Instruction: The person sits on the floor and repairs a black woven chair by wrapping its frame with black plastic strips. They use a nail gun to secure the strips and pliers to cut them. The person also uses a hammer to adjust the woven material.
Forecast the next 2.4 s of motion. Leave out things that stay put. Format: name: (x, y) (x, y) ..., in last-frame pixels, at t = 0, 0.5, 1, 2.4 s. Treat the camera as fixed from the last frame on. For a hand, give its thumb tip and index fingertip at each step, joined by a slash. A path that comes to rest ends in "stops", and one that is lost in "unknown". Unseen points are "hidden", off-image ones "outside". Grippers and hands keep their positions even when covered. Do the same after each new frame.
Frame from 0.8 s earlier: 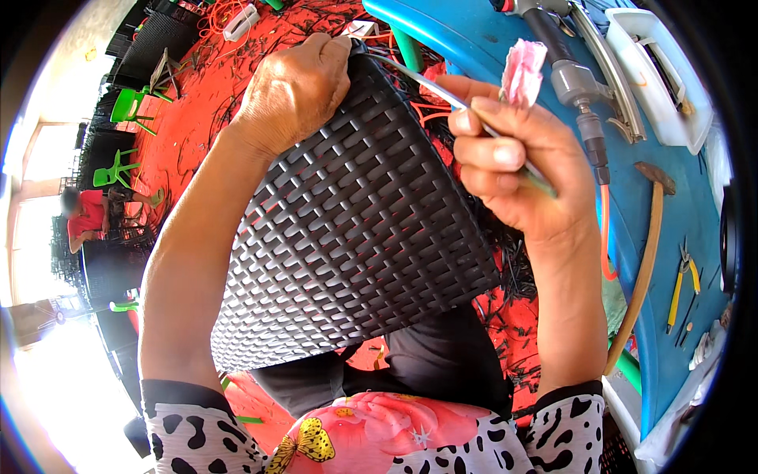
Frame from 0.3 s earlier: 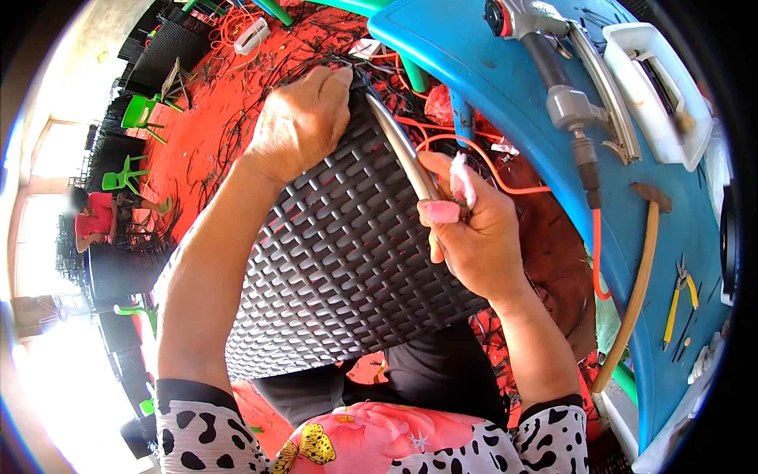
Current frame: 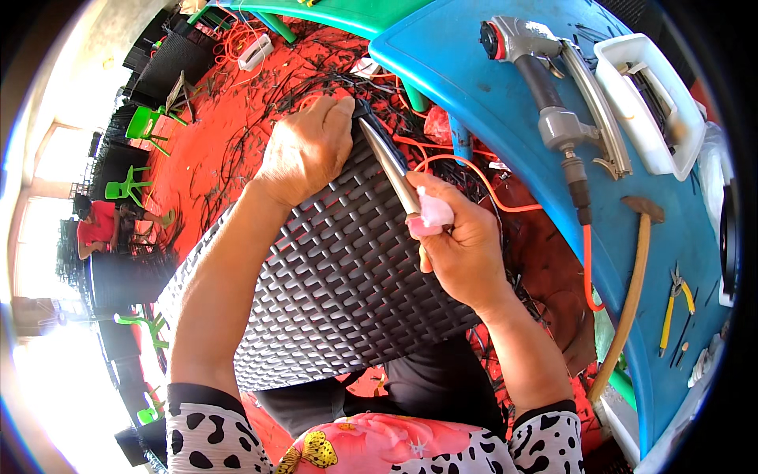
long metal weaving tool: (397, 178) (441, 185) (445, 185) (377, 99)
left hand: (339, 125)/(352, 99) (345, 130)/(355, 110) (346, 130)/(348, 114) (356, 132)/(348, 109)
right hand: (413, 224)/(408, 181) (440, 211)/(443, 176) (440, 213)/(445, 176) (374, 119)/(371, 110)

